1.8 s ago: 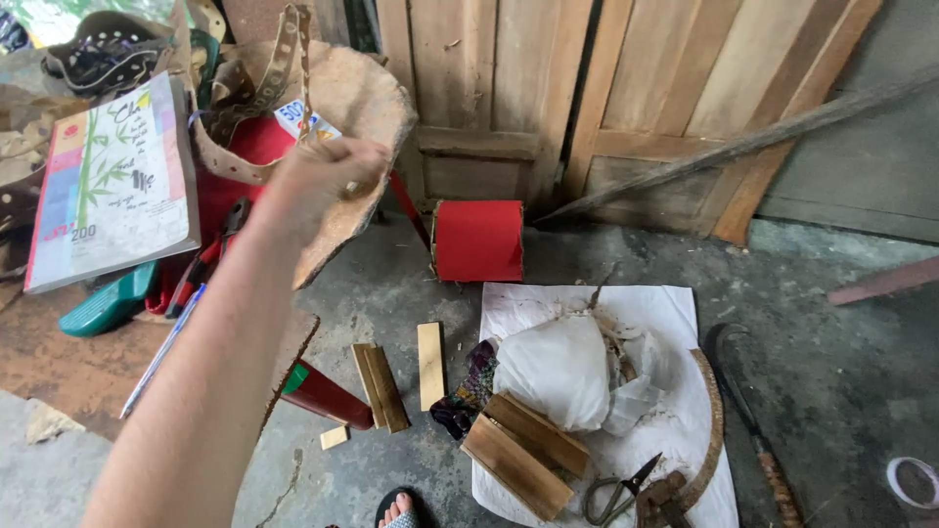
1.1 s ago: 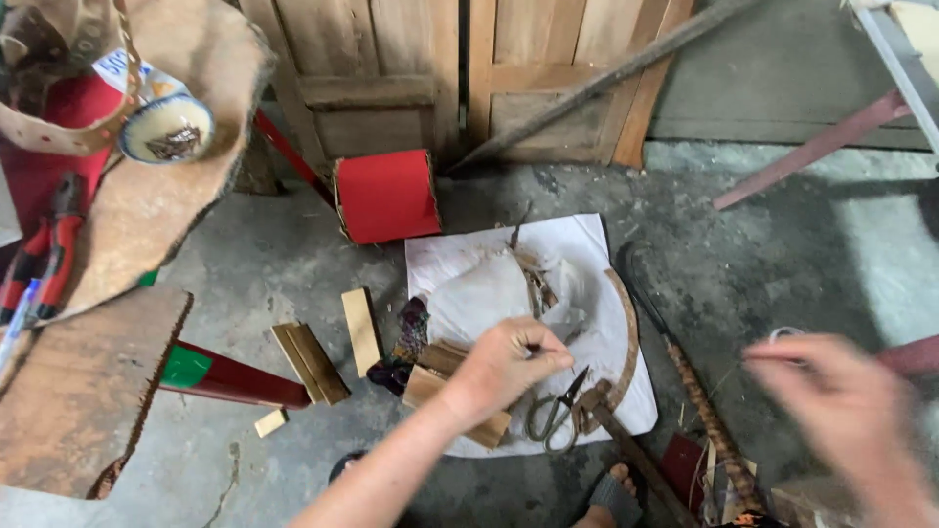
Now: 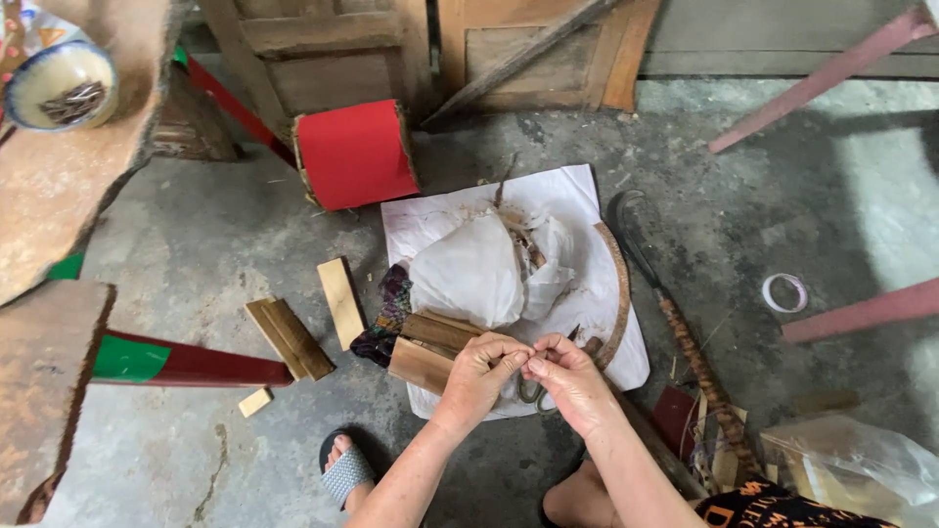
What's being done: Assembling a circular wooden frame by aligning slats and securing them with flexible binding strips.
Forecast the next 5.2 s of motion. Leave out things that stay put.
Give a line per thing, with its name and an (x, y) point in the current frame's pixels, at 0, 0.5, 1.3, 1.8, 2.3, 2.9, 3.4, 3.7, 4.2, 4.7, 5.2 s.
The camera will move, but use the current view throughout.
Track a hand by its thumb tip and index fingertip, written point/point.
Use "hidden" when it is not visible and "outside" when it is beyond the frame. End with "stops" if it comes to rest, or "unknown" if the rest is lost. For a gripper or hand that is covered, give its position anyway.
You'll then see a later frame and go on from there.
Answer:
wooden slat frame with bamboo hoops: (433, 352) (433, 352) (433, 352) (444, 352) (443, 345) (434, 350) (417, 363) (415, 358) (430, 328) (439, 319) (436, 329)
small metal nail: (531, 352) (600, 325) hidden hidden hidden hidden hidden hidden hidden hidden hidden
left hand: (522, 357)/(530, 357) (452, 347)/(444, 324) (418, 396)/(403, 396) (424, 385)/(419, 392) (425, 386)/(434, 385) (415, 386)/(435, 385) (396, 389)/(423, 386) (395, 384)/(423, 382) (395, 390)/(436, 380) (400, 387)/(448, 379) (395, 387)/(442, 386)
right hand: (537, 362)/(538, 348) (611, 331)/(608, 318) (534, 353)/(529, 346) (517, 366)/(512, 337) (507, 337)/(498, 338) (510, 361)/(500, 348) (495, 367)/(488, 353) (492, 360)/(485, 347) (501, 338)/(491, 336) (507, 339)/(495, 339) (502, 364)/(500, 355)

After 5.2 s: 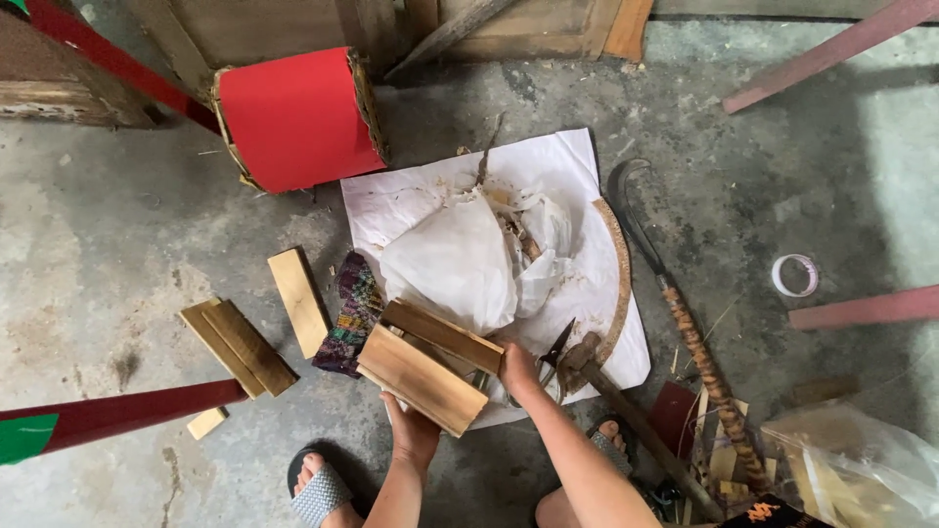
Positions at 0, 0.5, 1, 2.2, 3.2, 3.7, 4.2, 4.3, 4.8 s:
wooden slat frame with bamboo hoops: (431, 365) (417, 376) (376, 318) (444, 208) (465, 199) (463, 195) (458, 198) (459, 200) (472, 194)
left hand: (376, 397)/(430, 385) (360, 408)/(411, 399) (324, 329)/(379, 326) (390, 226)/(403, 235) (437, 284)/(420, 272) (477, 277)/(465, 279) (474, 265)/(472, 278) (474, 260)/(474, 276) (481, 257)/(474, 276)
right hand: (496, 360)/(493, 349) (492, 372)/(479, 355) (473, 311)/(457, 303) (496, 246)/(504, 250) (508, 248)/(512, 255) (505, 247)/(510, 254) (507, 252)/(512, 258) (510, 252)/(513, 257) (516, 247)/(521, 247)

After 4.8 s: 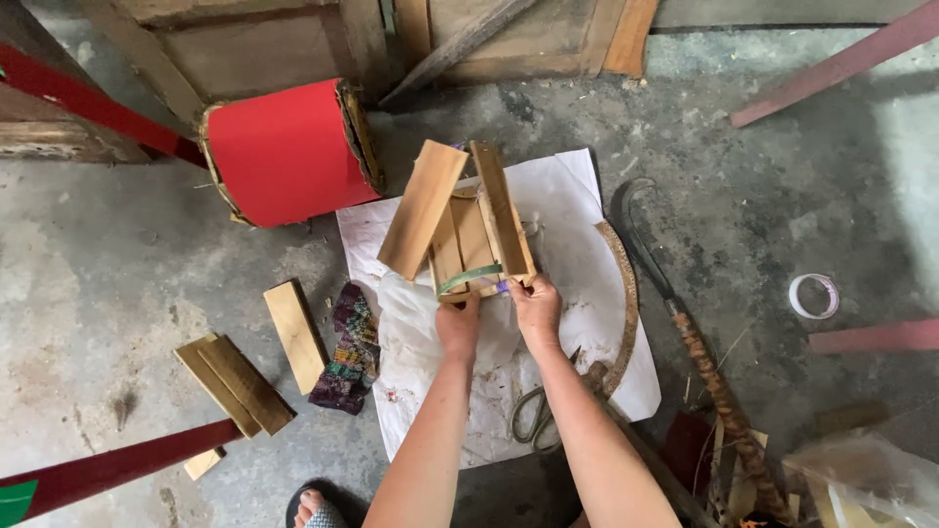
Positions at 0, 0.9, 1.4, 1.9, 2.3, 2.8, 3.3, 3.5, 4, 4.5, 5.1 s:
right hand: (512, 281)/(517, 280) (519, 296)/(521, 292) (536, 298)/(537, 286) (485, 289)/(490, 274) (485, 301)/(502, 284) (546, 311)/(535, 290) (509, 321)/(499, 314) (487, 306)/(486, 305) (495, 292)/(491, 299) stops

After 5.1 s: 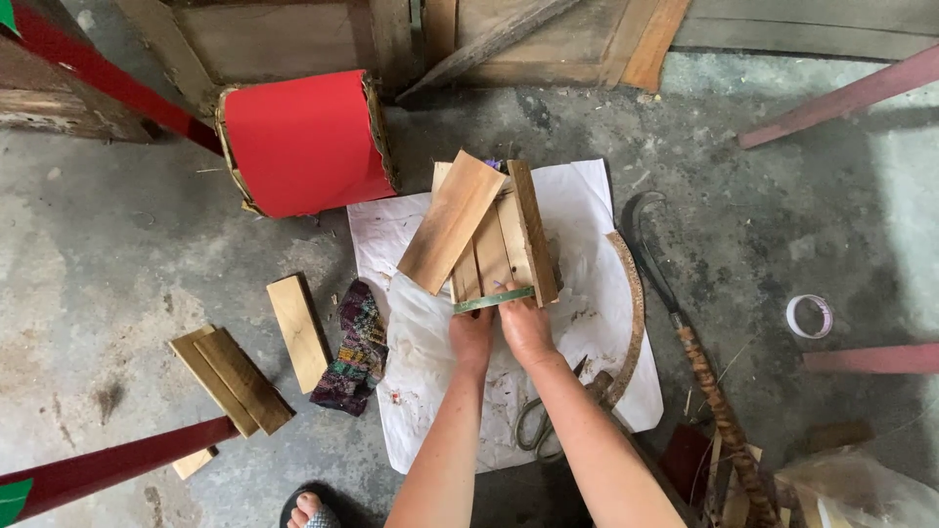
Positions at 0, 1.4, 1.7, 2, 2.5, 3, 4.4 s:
wooden slat frame with bamboo hoops: (484, 235) (491, 232) (491, 232) (491, 233) (490, 232) (492, 217) (505, 214)
left hand: (491, 298)/(484, 314) (487, 305)/(488, 316) (487, 304)/(487, 316) (486, 306)/(482, 318) (481, 309)/(481, 313) (496, 290)/(494, 303) (481, 300)/(485, 280)
right hand: (501, 298)/(499, 299) (505, 299)/(501, 301) (505, 296)/(501, 298) (503, 296)/(500, 295) (506, 294)/(501, 295) (513, 281)/(511, 273) (517, 282)/(518, 270)

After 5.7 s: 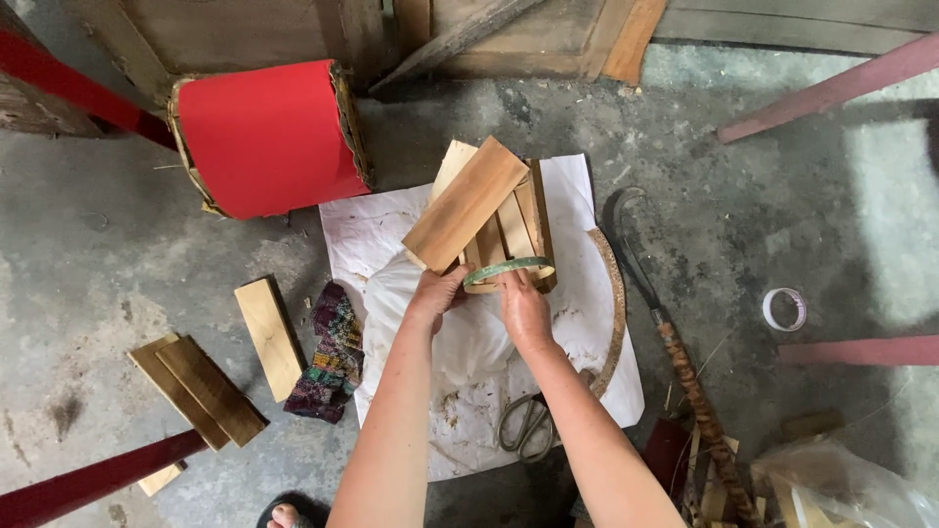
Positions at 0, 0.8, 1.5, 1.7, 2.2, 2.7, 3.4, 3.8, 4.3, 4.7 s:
left hand: (480, 262)/(455, 271) (473, 274)/(463, 277) (464, 271)/(464, 275) (461, 271)/(462, 273) (478, 295)/(470, 301) (487, 290)/(488, 293) stops

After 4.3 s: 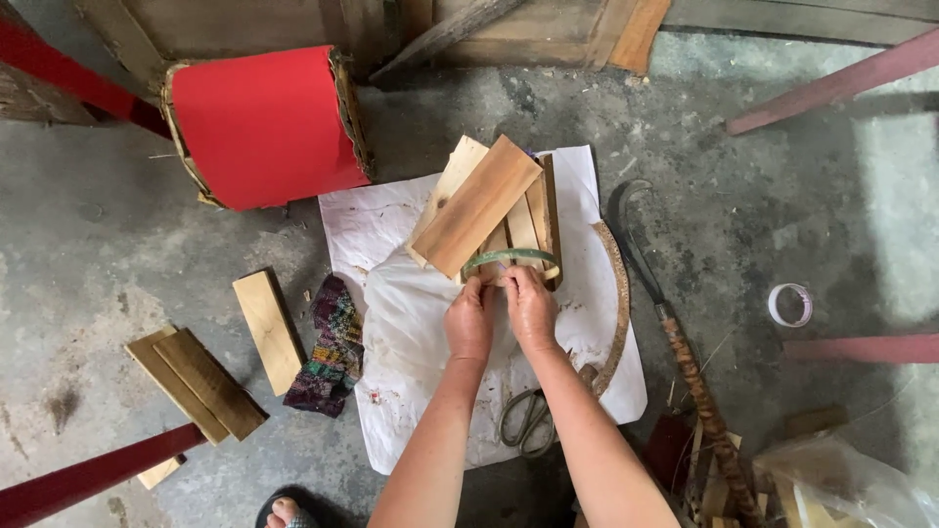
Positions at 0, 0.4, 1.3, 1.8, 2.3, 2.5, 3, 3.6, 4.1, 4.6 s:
wooden-handled hammer: hidden hidden hidden hidden hidden hidden (580, 421) (580, 421) (614, 427) (550, 370)
right hand: (503, 279)/(505, 278) (500, 281)/(504, 281) (500, 280)/(501, 278) (503, 281)/(503, 280) (501, 285)/(503, 283) (502, 286)/(502, 283) (566, 331)/(567, 318) (638, 457)/(645, 437) (601, 437)/(611, 416) (544, 383)/(562, 356)

